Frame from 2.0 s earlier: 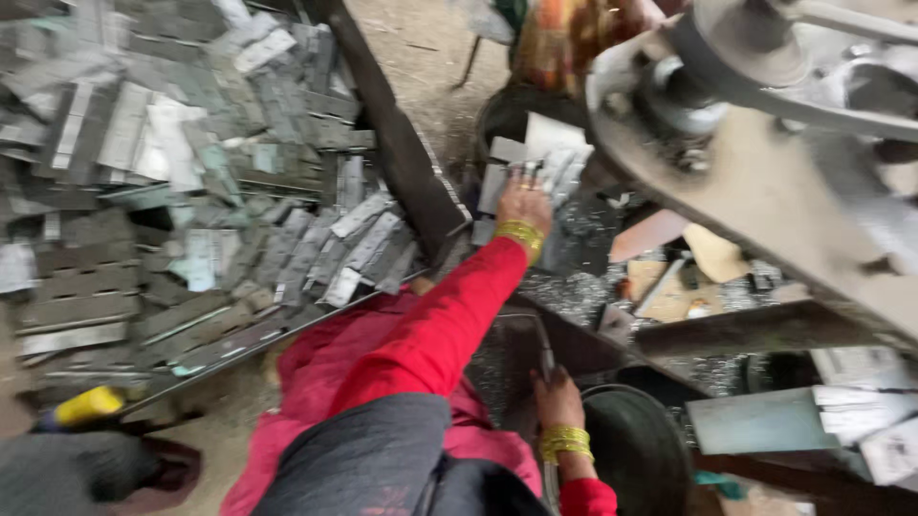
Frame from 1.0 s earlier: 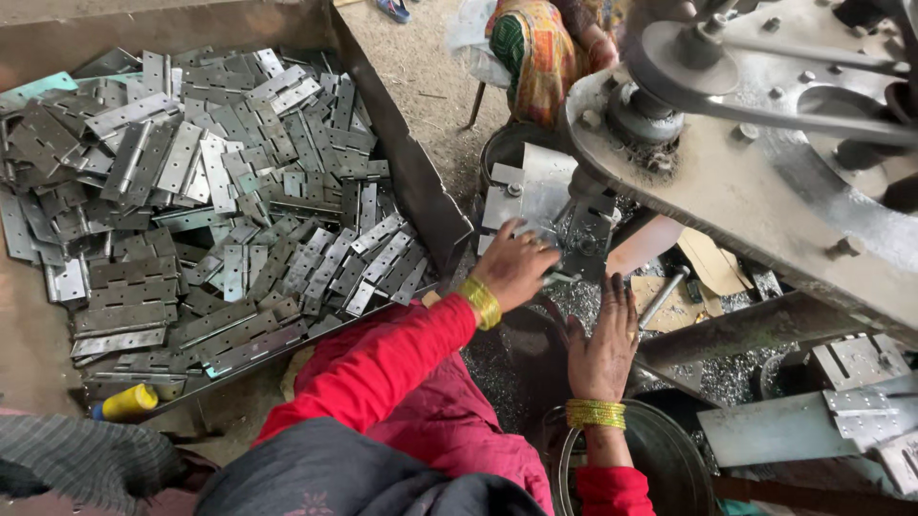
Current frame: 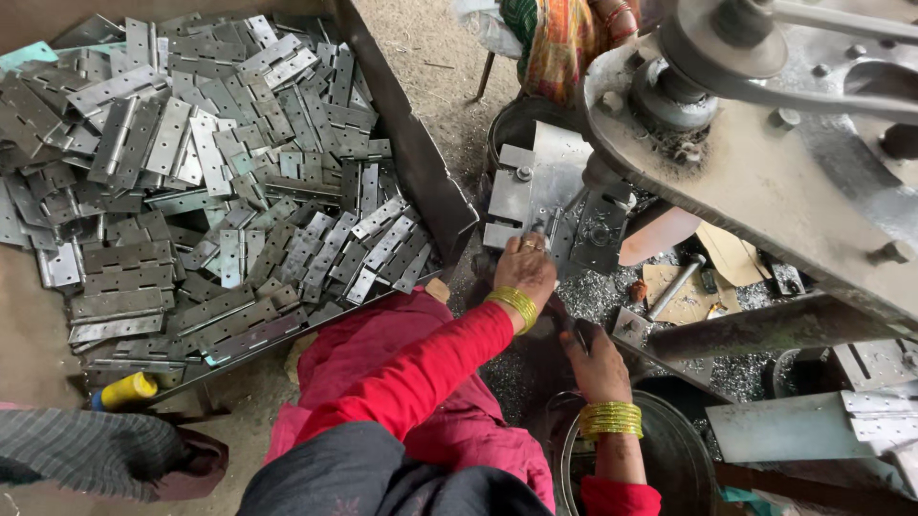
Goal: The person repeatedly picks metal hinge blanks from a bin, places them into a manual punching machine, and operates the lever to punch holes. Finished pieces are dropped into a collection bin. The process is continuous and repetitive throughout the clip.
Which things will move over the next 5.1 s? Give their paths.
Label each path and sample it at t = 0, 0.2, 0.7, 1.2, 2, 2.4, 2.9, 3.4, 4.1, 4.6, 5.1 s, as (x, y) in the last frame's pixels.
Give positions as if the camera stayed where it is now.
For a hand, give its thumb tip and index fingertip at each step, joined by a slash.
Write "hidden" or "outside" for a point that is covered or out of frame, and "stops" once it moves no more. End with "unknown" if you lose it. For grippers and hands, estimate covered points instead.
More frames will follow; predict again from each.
steel hinge: (554, 236) (552, 231) (550, 226) (551, 204) (550, 174) (564, 173) (570, 136) (532, 119) hidden hidden hidden
bent metal pipe lever: (565, 318) (564, 318) (550, 345) (548, 345) (551, 345) (558, 309) (564, 297) (569, 300) (569, 303) (580, 316) (580, 316)
left hand: (546, 265)/(546, 259) (536, 256)/(533, 260) (532, 246)/(522, 247) (519, 202)/(544, 195) (533, 188)/(530, 186) (553, 220)/(550, 218) (573, 157)/(587, 151) (552, 145)/(556, 141) (531, 142)/(538, 97) (212, 366)/(202, 360) unknown
right hand: (568, 335)/(586, 325) (562, 346)/(584, 346) (552, 366)/(571, 368) (551, 366)/(570, 370) (545, 369)/(564, 371) (567, 336)/(588, 336) (582, 327)/(597, 314) (584, 335)/(602, 318) (582, 325)/(599, 312) (607, 326)/(599, 322) (641, 286)/(663, 292)

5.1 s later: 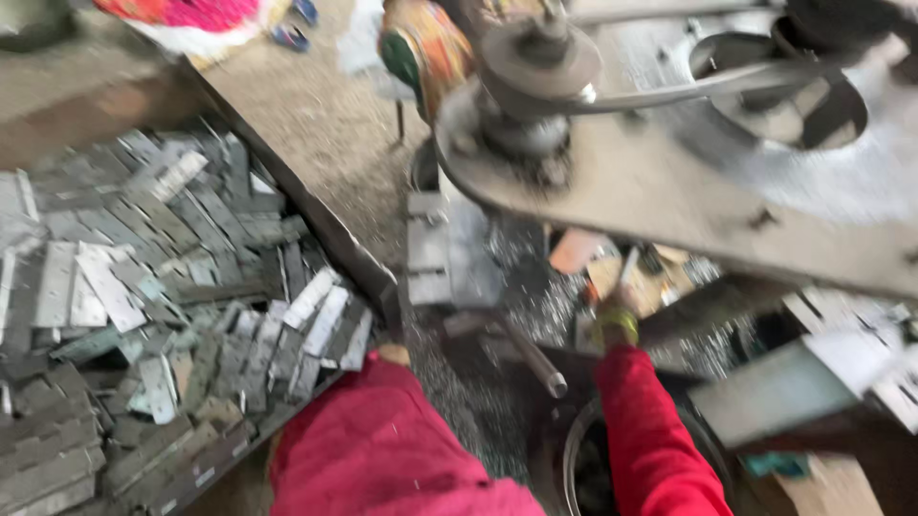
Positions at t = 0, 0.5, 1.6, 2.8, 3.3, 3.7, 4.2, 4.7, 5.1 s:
steel rod tool: (628, 269) (631, 262) hidden hidden hidden hidden hidden hidden (587, 241)
right hand: (590, 286)/(613, 287) (619, 268)/(615, 269) (554, 212)/(560, 211) (536, 201)/(546, 197) (542, 207)/(550, 200) (540, 212)/(548, 207) (554, 223)/(561, 217) (547, 210)/(547, 199) (600, 270)/(597, 252)

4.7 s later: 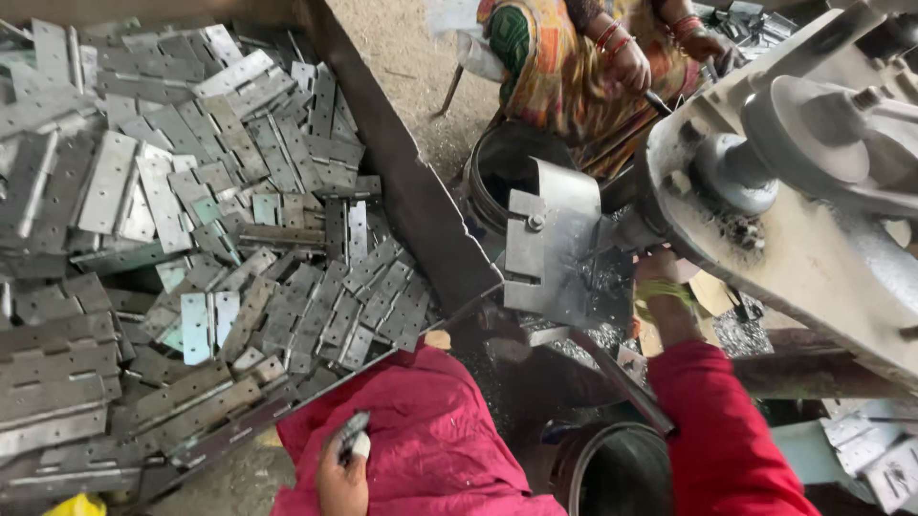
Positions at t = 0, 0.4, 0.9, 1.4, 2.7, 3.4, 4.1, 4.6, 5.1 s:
steel rod tool: hidden (671, 289) (615, 442) (539, 160) hidden hidden (313, 255) (334, 327) (349, 380)
orange plastic bottle: hidden hidden (689, 300) (689, 300) hidden hidden (605, 293) (646, 320) (643, 328)
left hand: (362, 434)/(357, 416) (364, 426)/(358, 403) (570, 435)/(598, 383) (504, 185)/(518, 153) (620, 169)/(630, 158) (640, 164)/(651, 152) (383, 258)/(365, 225) unknown
right hand: (641, 247)/(642, 236) (691, 324)/(688, 305) (647, 476)/(630, 430) (653, 395)/(658, 369) (643, 402)/(646, 382) (642, 399)/(645, 379) (661, 272)/(673, 265) (706, 305)/(715, 313) (716, 301)/(765, 329)

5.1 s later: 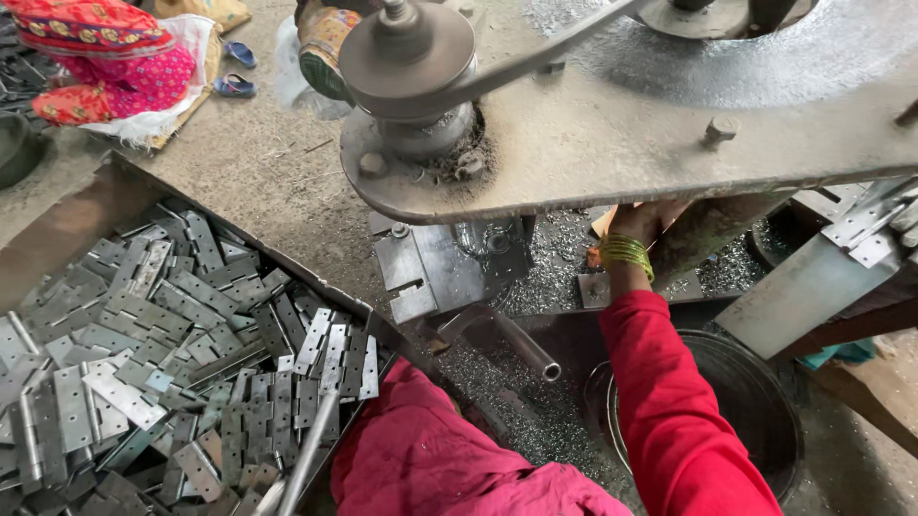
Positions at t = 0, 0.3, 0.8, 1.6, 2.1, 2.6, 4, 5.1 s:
steel rod tool: (308, 453) (402, 406) (570, 375) hidden hidden hidden (565, 177) (571, 173)
orange plastic bottle: (605, 236) (622, 215) stops
left hand: (316, 492)/(301, 462) (388, 458)/(371, 419) (484, 390)/(469, 346) (458, 437)/(457, 418) (409, 390)/(399, 367) (353, 221)/(288, 225) (359, 232)/(313, 218) (361, 231)/(317, 215)
right hand: (627, 176)/(688, 173) (570, 292)/(605, 242) (598, 398)/(597, 367) (594, 174)/(605, 164) (565, 151)/(578, 138) (540, 159)/(550, 142) (568, 128)/(586, 110) (577, 138)/(593, 124)

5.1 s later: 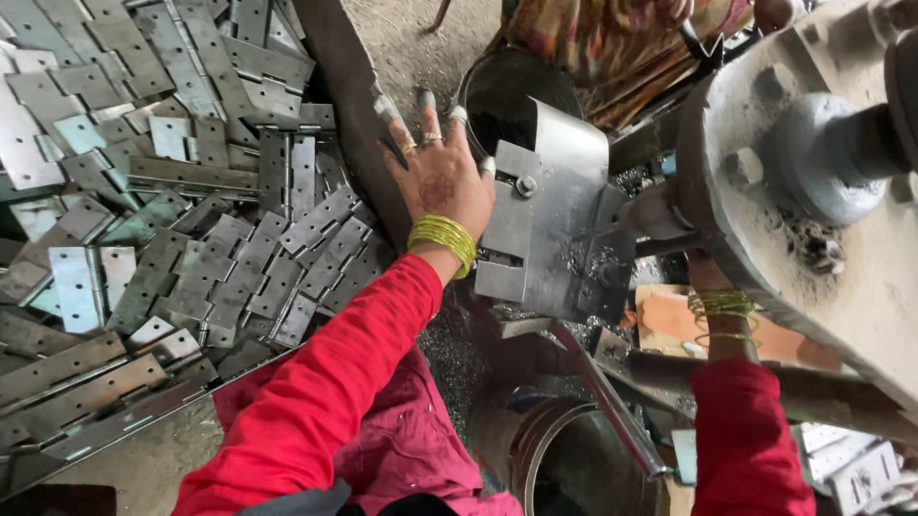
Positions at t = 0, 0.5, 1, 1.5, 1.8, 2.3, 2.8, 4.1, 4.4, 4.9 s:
steel hinge: hidden hidden hidden hidden hidden hidden hidden hidden (231, 244) (339, 301)
bent metal pipe lever: (605, 394) (605, 394) (605, 394) (605, 394) (605, 394) (605, 394) (605, 394) (583, 360) (574, 366) (574, 408)
steel rod tool: (667, 245) (666, 244) (672, 243) (677, 242) (675, 242) (658, 333) (581, 407) hidden hidden (637, 267)
left hand: (489, 167)/(456, 108) (487, 172)/(456, 112) (489, 171)/(457, 111) (491, 164)/(462, 108) (489, 166)/(461, 112) (478, 166)/(455, 119) (464, 162)/(422, 106) outside (242, 261)/(216, 233) (336, 298)/(333, 273)
right hand: (705, 225)/(724, 222) (721, 221)/(741, 222) (712, 221)/(729, 222) (689, 228)/(705, 230) (707, 228)/(717, 217) (661, 314)/(666, 296) (578, 386)/(577, 368) (608, 364)/(626, 356) (595, 394)/(608, 387) (553, 437)/(581, 408)

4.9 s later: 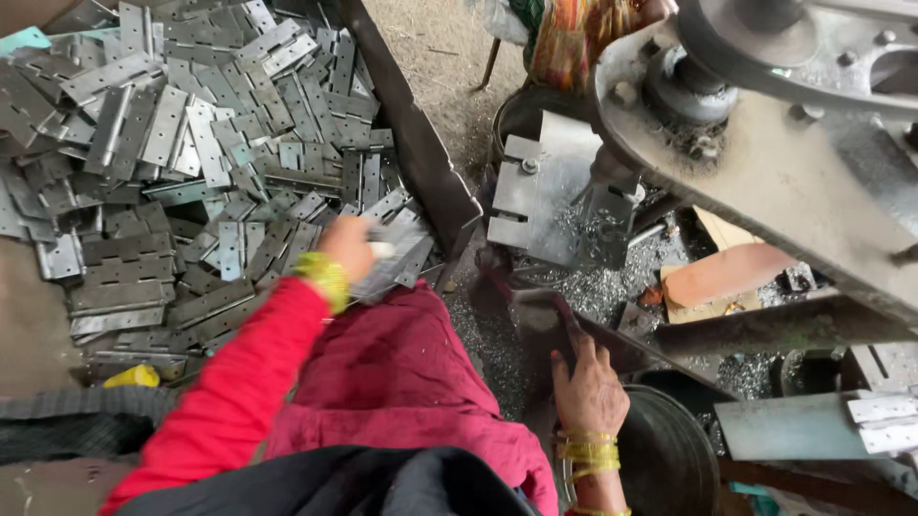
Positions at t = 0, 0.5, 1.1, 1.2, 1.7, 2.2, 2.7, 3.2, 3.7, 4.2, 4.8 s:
steel hinge: (390, 249) (539, 212) (547, 274) (550, 258) (557, 240) (557, 229) (555, 202) (561, 183) (564, 169) (549, 252) (548, 231)
bent metal pipe lever: (571, 327) (568, 334) (568, 344) (567, 338) (569, 337) (569, 324) (570, 329) (555, 354) (557, 349) (571, 314) (567, 316)
left hand: (388, 246)/(387, 230) (545, 243)/(552, 208) (548, 295)/(556, 267) (553, 280)/(562, 254) (559, 269)/(566, 244) (530, 248)/(523, 228) (536, 211)/(535, 215) (533, 195)/(553, 202) (542, 197)/(537, 187) (539, 280)/(542, 264) (553, 259)/(546, 242)
right hand: (556, 354)/(582, 335) (555, 358)/(578, 337) (555, 356)/(579, 334) (555, 357)/(583, 337) (556, 353)/(589, 335) (564, 349)/(590, 336) (561, 361)/(580, 364) (555, 363)/(570, 370) (544, 368)/(564, 372) (566, 323)/(591, 327) (560, 329)/(587, 324)

